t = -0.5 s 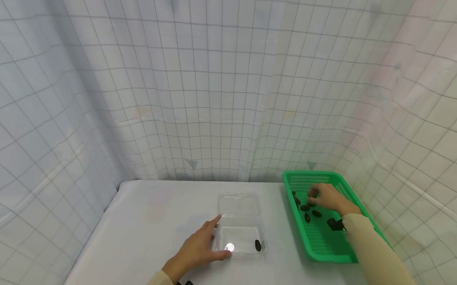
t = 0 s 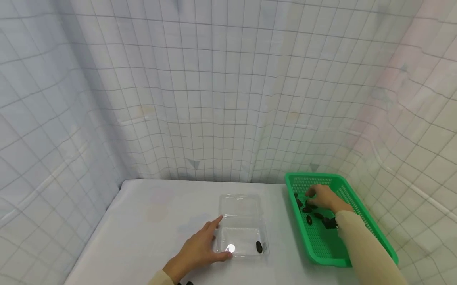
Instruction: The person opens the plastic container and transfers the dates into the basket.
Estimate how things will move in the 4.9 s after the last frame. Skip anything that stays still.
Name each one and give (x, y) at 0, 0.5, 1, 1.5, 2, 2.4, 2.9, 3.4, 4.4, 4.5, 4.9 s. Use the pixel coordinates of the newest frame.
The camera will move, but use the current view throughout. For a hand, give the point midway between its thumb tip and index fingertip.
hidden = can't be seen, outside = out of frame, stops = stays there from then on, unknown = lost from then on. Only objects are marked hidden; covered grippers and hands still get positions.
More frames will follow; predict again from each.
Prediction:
dark brown date: (259, 247) (259, 247) (259, 247) (259, 247) (259, 247) (259, 247) (259, 247) (259, 249) (257, 240) (257, 237) (258, 230)
right hand: (300, 199) (296, 195) (286, 196) (271, 203) (252, 224) (248, 238) (248, 248) (250, 252) (247, 247) (247, 245) (248, 238)

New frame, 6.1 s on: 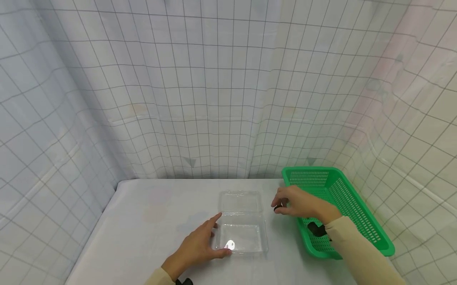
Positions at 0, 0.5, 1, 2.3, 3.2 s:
dark brown date: (277, 207) (289, 202) (299, 199) (304, 215) (305, 219)
right hand: (267, 211) (278, 205) (289, 201) (291, 213) (293, 209)

